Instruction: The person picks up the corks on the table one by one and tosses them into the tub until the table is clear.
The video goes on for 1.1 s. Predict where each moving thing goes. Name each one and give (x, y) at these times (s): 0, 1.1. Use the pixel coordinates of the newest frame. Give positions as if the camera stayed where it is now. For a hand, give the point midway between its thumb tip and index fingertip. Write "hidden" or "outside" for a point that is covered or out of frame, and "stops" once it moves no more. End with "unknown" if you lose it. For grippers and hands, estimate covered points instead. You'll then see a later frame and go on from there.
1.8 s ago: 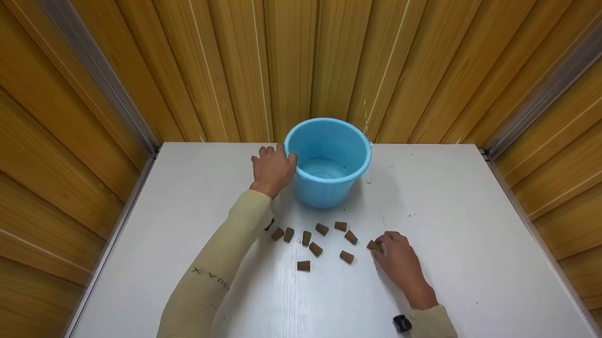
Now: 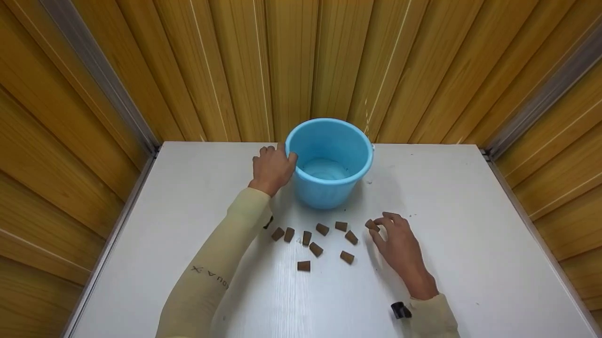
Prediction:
brown cork: (372, 225) (372, 196)
right hand: (378, 231) (378, 201)

